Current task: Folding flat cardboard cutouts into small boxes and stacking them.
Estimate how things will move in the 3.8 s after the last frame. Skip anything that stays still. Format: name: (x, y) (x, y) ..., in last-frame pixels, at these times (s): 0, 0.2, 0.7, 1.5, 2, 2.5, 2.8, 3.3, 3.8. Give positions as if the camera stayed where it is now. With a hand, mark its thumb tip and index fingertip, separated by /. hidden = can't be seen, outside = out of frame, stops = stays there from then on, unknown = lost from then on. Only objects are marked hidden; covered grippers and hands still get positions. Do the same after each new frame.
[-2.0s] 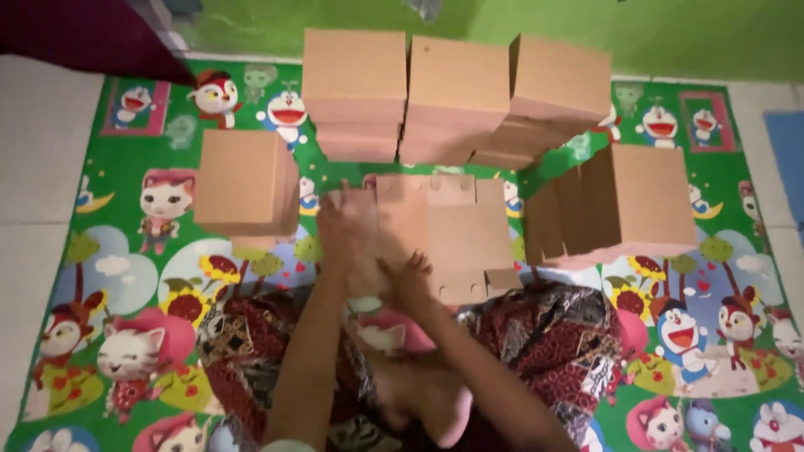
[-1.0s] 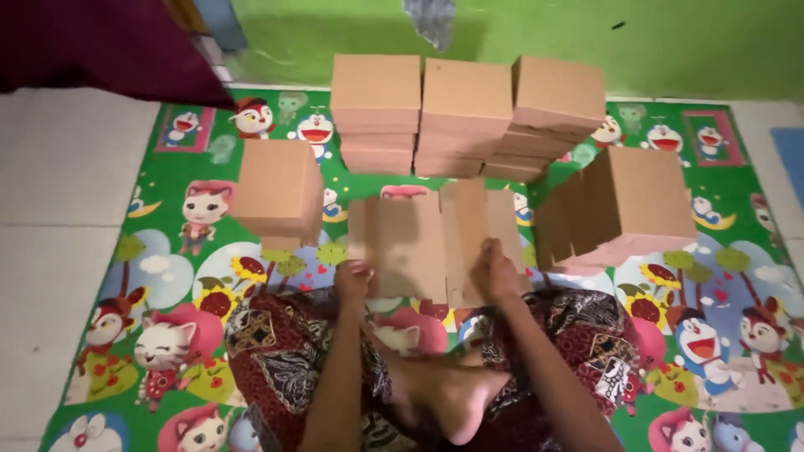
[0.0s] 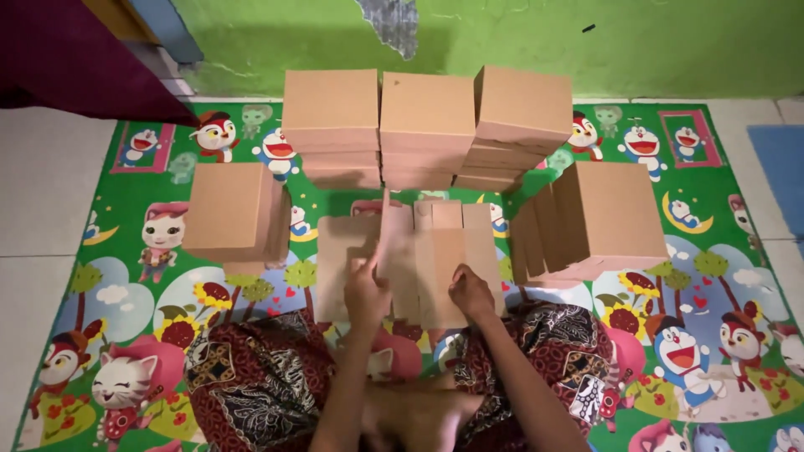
brown cardboard box cutout: (420, 261) (423, 263) (433, 272) (432, 267) (424, 260) (410, 284) (402, 272) (385, 263) (401, 266)
left hand: (383, 282)/(376, 246) (408, 282)/(408, 247) (450, 295)/(433, 264) (417, 362)/(408, 321) (401, 346)/(378, 298) (411, 362)/(392, 325) (397, 348)/(391, 341) (409, 337)/(408, 302) (409, 290)/(412, 287)
right hand: (454, 288)/(456, 282) (453, 290)/(456, 284) (460, 293)/(462, 289) (454, 299)/(442, 274) (459, 289)/(454, 267) (441, 323)/(435, 301) (428, 305)/(438, 278) (443, 311)/(450, 318) (465, 304)/(457, 310)

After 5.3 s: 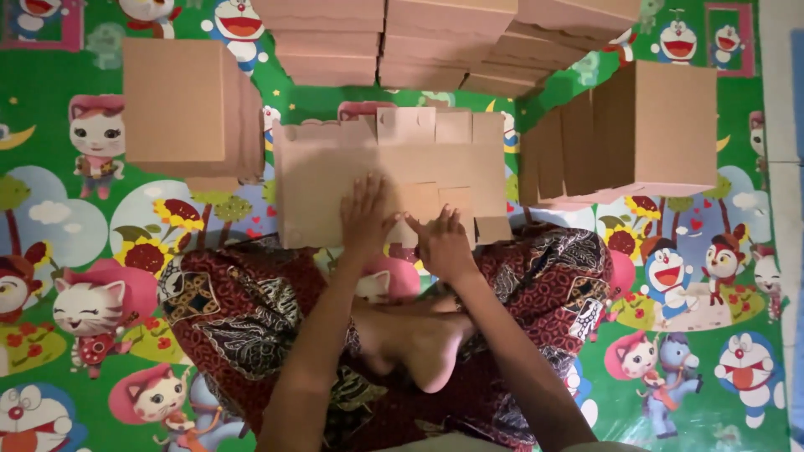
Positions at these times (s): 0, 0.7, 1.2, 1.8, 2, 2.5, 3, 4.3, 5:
brown cardboard box cutout: (394, 178) (397, 184) (396, 184) (399, 186) (399, 184) (404, 194) stops
left hand: (398, 219)/(384, 182) (391, 242)/(386, 194) (367, 230)/(372, 208) (376, 219)/(382, 191) (372, 212)/(381, 189) (338, 258)/(340, 216) (326, 257)/(343, 227) (328, 231)/(330, 201) (414, 149)/(414, 130)
right hand: (416, 246)/(406, 216) (419, 254)/(406, 217) (419, 250)/(403, 218) (379, 245)/(365, 220) (370, 247)/(369, 223) (387, 249)/(385, 227) (392, 259)/(391, 232) (327, 281)/(311, 261) (460, 161)/(473, 135)

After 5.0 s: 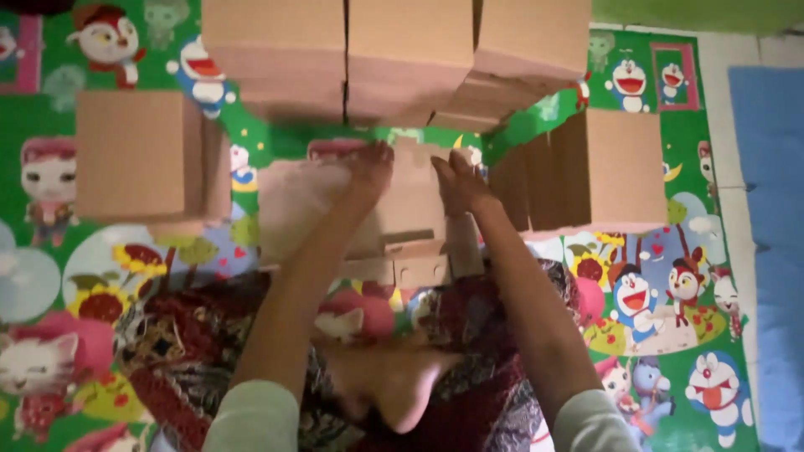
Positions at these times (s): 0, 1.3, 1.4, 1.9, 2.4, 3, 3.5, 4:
brown cardboard box cutout: (377, 207) (374, 203) (375, 203) (371, 198) (370, 212) (368, 217) (365, 218) (387, 220)
left hand: (385, 163)/(385, 144) (396, 227)/(407, 195) (395, 224)/(408, 196) (370, 205)/(367, 174) (309, 216)/(292, 165) (313, 242)/(298, 200) (328, 246)/(320, 207) (325, 238)/(322, 199)
right hand: (430, 178)/(442, 151) (448, 203)/(441, 171) (437, 192)/(440, 184) (382, 203)/(382, 194) (374, 173)/(372, 160) (374, 178)/(368, 158) (366, 179)/(359, 159) (356, 209)/(361, 184)

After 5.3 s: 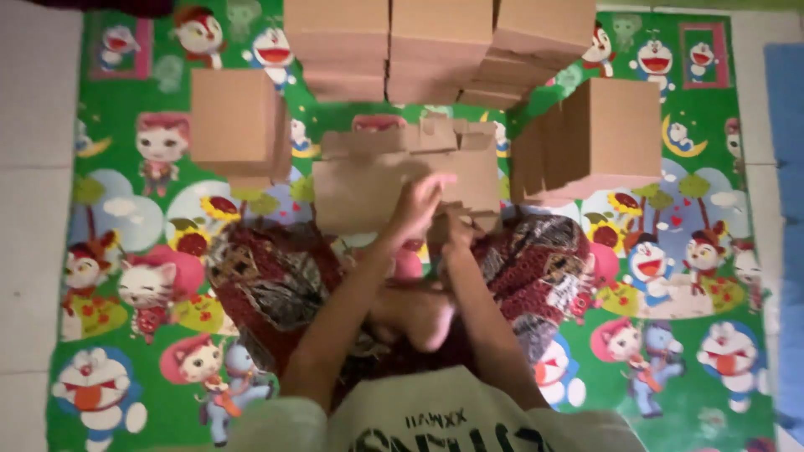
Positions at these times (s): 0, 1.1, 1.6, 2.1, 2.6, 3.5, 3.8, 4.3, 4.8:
brown cardboard box cutout: (404, 186) (377, 196) (364, 247) (358, 249) (361, 241) (370, 246) (374, 231) (399, 193) (367, 187)
left hand: (445, 189)/(456, 182) (407, 237)/(388, 234) (407, 275)/(387, 262) (427, 279)/(412, 276) (422, 276)/(403, 273) (433, 278)/(416, 263) (443, 283)/(431, 262) (466, 277)/(466, 258) (416, 279)/(414, 257)
right hand: (447, 220)/(459, 214) (442, 228)/(449, 225) (420, 262)/(424, 259) (434, 261)/(441, 263) (422, 267)/(430, 260) (440, 254)/(457, 257) (433, 259)/(456, 263) (458, 264)/(465, 268) (434, 221)/(448, 208)

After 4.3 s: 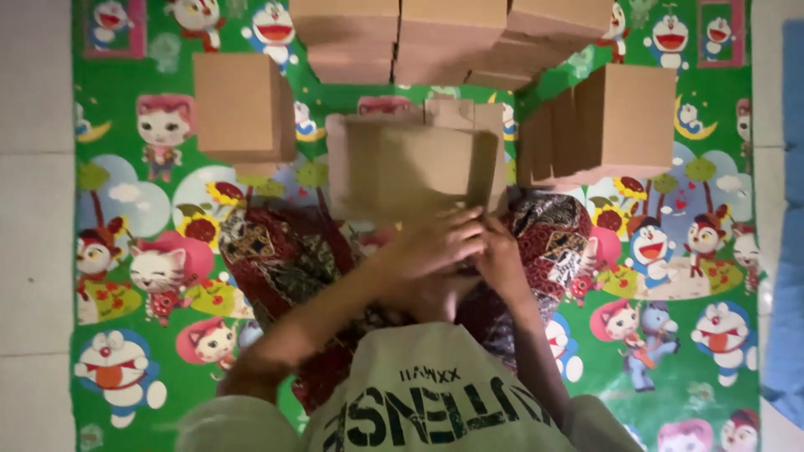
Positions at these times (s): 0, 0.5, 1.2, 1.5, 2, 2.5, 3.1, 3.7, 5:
brown cardboard box cutout: (412, 173) (380, 168) (369, 177) (376, 181) (384, 186) (391, 187) (394, 183) (399, 176) (361, 194)
left hand: (478, 256)/(479, 237) (429, 259)/(427, 237) (415, 222)/(410, 218) (435, 226)/(430, 220) (432, 234)/(429, 222) (431, 234)/(428, 237) (427, 191)/(418, 186) (419, 204)/(411, 209) (405, 226)/(398, 226)
right hand: (471, 243)/(478, 247) (447, 201)/(461, 188) (442, 218)/(449, 218) (437, 227)/(439, 224) (442, 234)/(442, 231) (428, 241)/(433, 235) (434, 233)/(429, 221) (437, 227)/(438, 222) (408, 227)/(414, 224)

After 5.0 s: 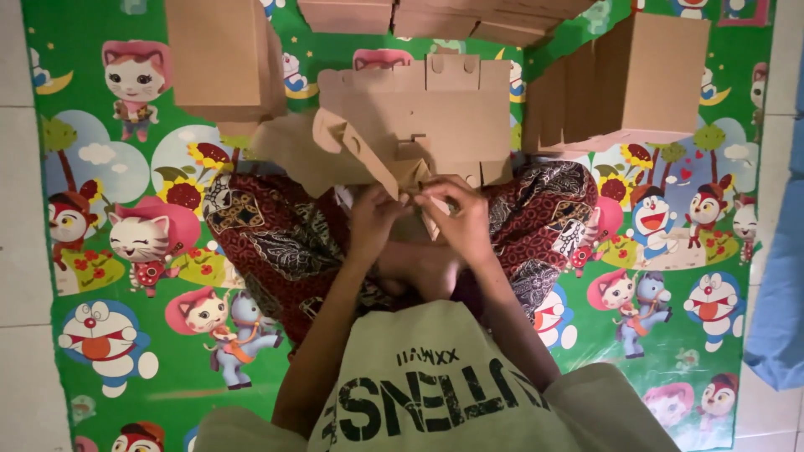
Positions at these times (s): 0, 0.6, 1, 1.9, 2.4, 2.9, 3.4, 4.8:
brown cardboard box cutout: (364, 161) (371, 171) (387, 108) (411, 157) (406, 170) (396, 168) (403, 160) (439, 186)
left hand: (410, 196)/(403, 196) (422, 206)/(389, 179) (429, 175)/(424, 164) (418, 163)/(409, 155) (424, 190)/(417, 179) (420, 196)/(410, 182) (437, 196)/(424, 197) (374, 171)/(347, 122)
right hand: (415, 199)/(422, 196) (422, 197)/(429, 194) (438, 193)/(467, 158) (449, 179)/(455, 175) (443, 184)/(446, 181) (439, 200)/(441, 195) (426, 201)/(439, 194) (506, 165)/(525, 145)

